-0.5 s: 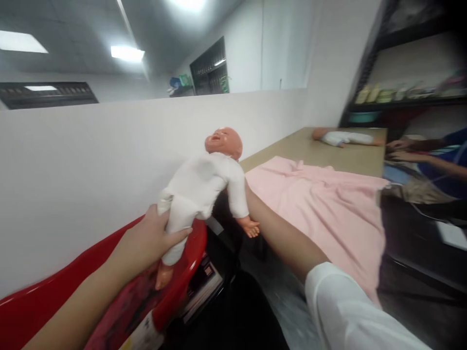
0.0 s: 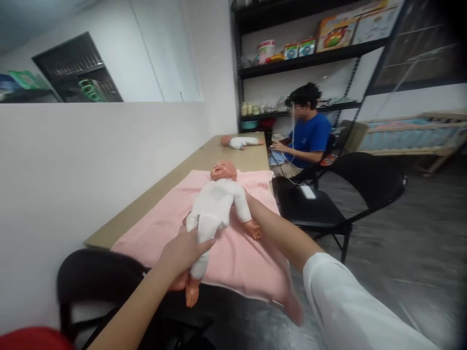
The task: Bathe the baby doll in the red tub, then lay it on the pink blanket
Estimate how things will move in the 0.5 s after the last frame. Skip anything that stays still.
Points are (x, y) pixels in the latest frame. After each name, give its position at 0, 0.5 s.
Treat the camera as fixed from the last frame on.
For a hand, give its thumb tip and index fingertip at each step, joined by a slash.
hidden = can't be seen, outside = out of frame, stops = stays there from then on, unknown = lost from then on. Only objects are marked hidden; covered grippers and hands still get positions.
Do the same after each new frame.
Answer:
baby doll in white onesie: (214, 206) (224, 201)
left hand: (210, 239)/(200, 231) (226, 221)/(216, 217)

